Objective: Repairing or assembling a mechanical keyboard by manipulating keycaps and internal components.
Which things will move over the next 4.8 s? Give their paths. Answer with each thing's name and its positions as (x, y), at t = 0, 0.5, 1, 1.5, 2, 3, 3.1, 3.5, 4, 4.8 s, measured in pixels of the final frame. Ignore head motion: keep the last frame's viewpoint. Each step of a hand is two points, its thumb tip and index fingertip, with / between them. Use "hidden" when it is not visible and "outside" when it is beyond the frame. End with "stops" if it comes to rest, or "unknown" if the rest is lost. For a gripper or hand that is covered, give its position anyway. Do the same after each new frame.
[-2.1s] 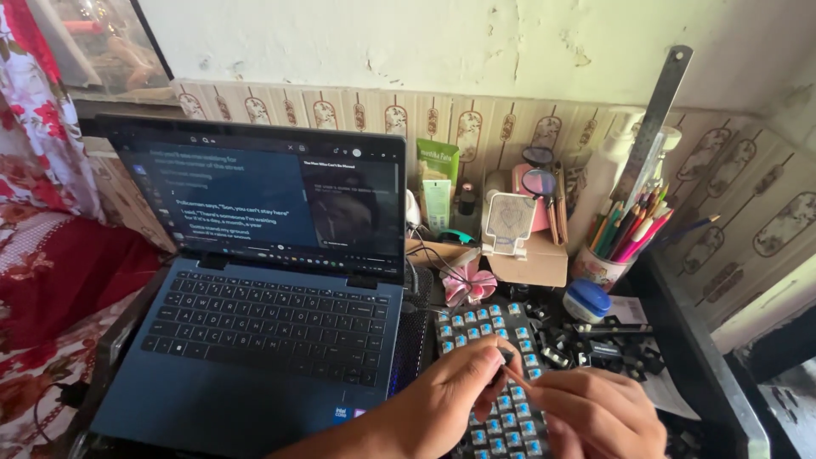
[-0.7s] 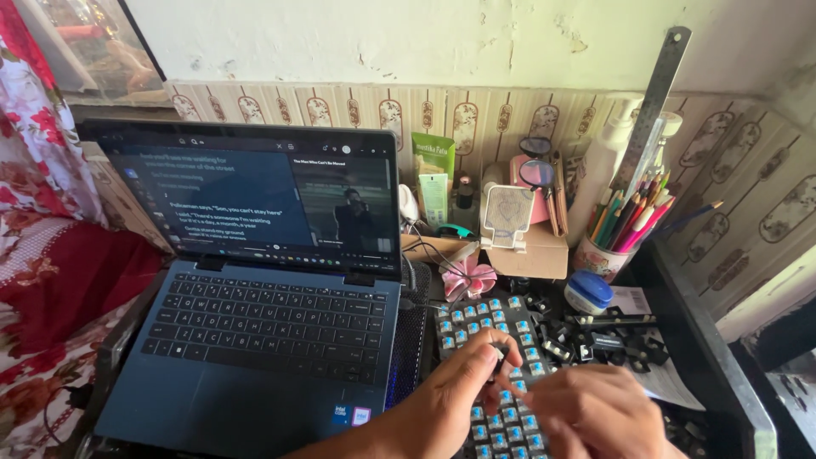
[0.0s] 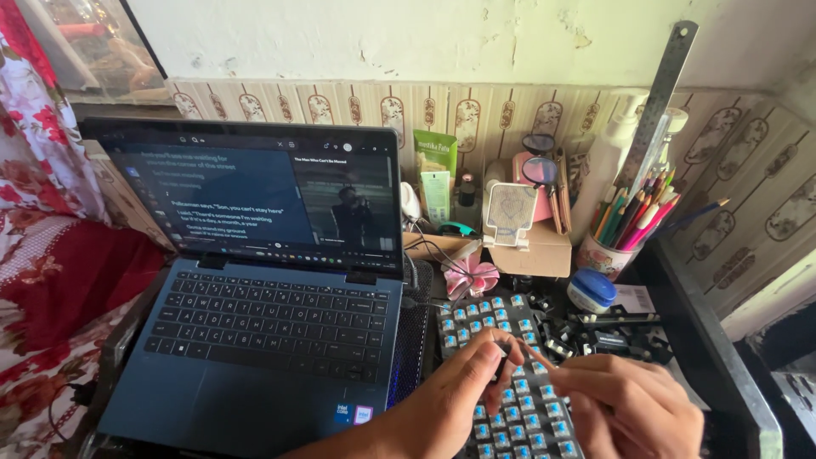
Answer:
thin rose-gold brush: (547, 365) (540, 374) (623, 334) (715, 290) (793, 270) (791, 266) (791, 266) (793, 268) (786, 265) (786, 265)
small black keycap: (504, 348) (502, 354) (503, 356) (537, 374) hidden hidden hidden hidden hidden hidden
white printed paper sheet: (657, 353) (657, 353) (657, 353) (657, 353) (657, 353) (657, 353) (657, 353) (724, 371) (693, 361) (686, 372)
left hand: (486, 343)/(521, 368) (488, 346)/(522, 379) (496, 357)/(523, 376) (531, 374)/(541, 366) (602, 378)/(624, 335) outside outside/(683, 452) outside/(693, 404) (647, 418)/(667, 394) (660, 458)/(695, 446)
right hand: (572, 390)/(567, 382) (563, 391)/(564, 386) (551, 419)/(542, 413) (760, 296)/(733, 320) outside/(798, 269) outside/(795, 263) outside/(795, 264) outside/(796, 265) outside/(793, 263) (815, 249)/(790, 262)

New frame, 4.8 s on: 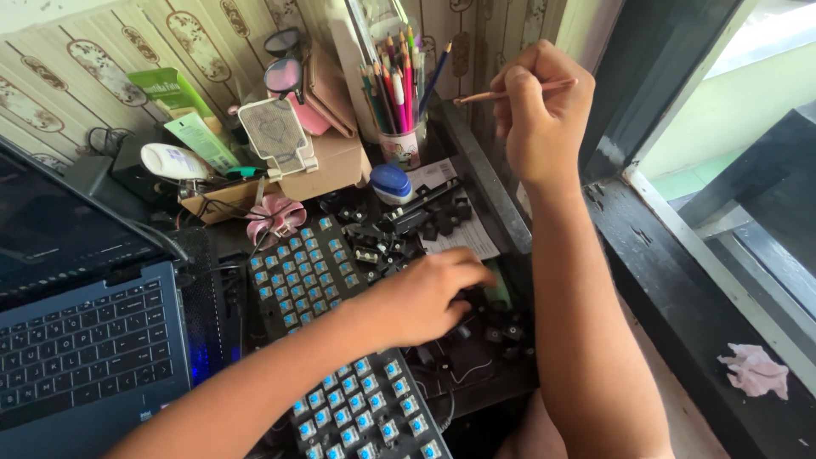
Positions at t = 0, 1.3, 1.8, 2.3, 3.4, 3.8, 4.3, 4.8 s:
thin rose-gold brush: (504, 93) (504, 96) (504, 95) (501, 97) (337, 212) (302, 298) (299, 309) (293, 318)
wide black keycap: hidden hidden hidden hidden (261, 255) (254, 307) (271, 320) (279, 326)
white printed paper sheet: (459, 227) (459, 227) (464, 226) (435, 218) stops
left hand: (466, 314)/(491, 291) (430, 300)/(458, 273) (433, 300)/(452, 263) (442, 303)/(442, 287) (277, 277)/(268, 227) (267, 339)/(260, 277) (284, 344)/(273, 281) (295, 354)/(284, 294)
right hand: (519, 66)/(506, 89) (518, 69)/(505, 92) (516, 70)/(503, 92) (513, 69)/(501, 93) (365, 216)/(357, 218) (323, 299)/(311, 297) (320, 315)/(318, 314) (312, 334)/(303, 331)

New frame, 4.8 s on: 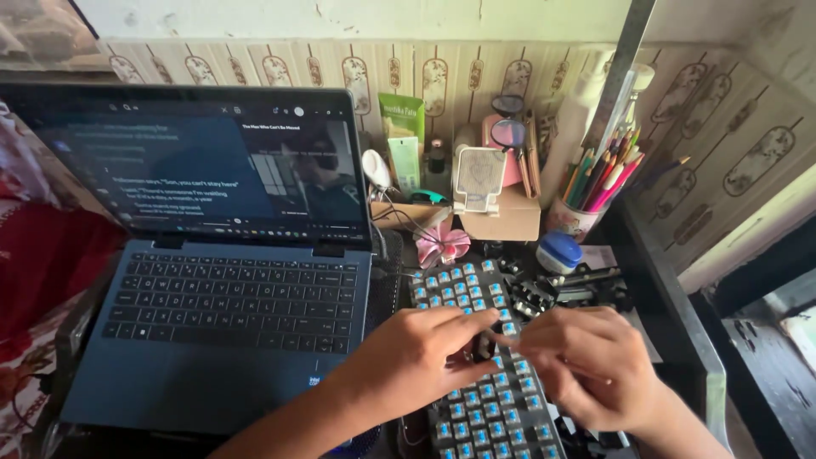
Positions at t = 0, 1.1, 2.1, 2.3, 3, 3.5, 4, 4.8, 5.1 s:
thin rose-gold brush: (516, 344) hidden (669, 237) (670, 236) (569, 308) (516, 367) (548, 384) (551, 374) (546, 380)
small black keycap: hidden hidden hidden (571, 389) (466, 330) (464, 345) (469, 349) (473, 355) (474, 359)
left hand: (492, 376)/(496, 319) (495, 371)/(494, 324) (569, 401)/(563, 398) (564, 405)/(559, 390) (476, 348)/(472, 316) (480, 372)/(485, 341) (486, 379)/(487, 345) (485, 386)/(494, 351) (485, 389)/(495, 352)
right hand: (535, 366)/(523, 359) (611, 248)/(599, 250) (650, 220)/(642, 222) (652, 220)/(643, 221) (564, 320)/(552, 314) (525, 382)/(520, 359) (521, 381)/(513, 365) (528, 375)/(523, 362) (517, 376)/(513, 365)

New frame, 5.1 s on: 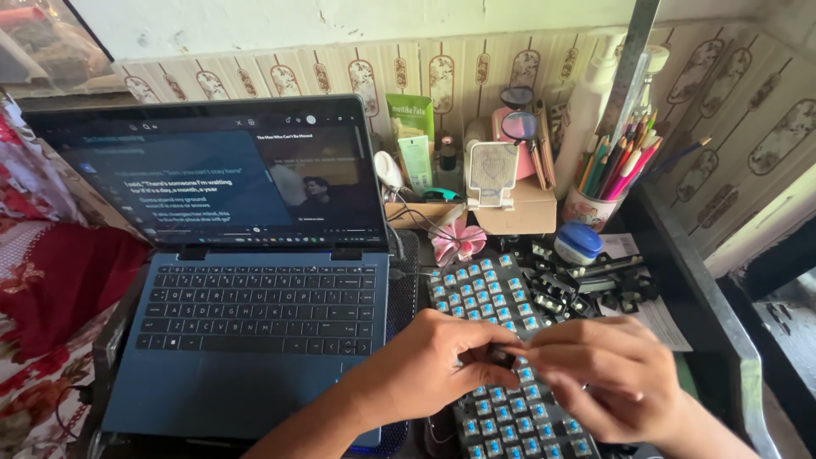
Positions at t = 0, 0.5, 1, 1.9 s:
right hand: (547, 372)/(542, 361) (551, 379)/(539, 366) (555, 390)/(545, 382) (549, 386)/(540, 374)

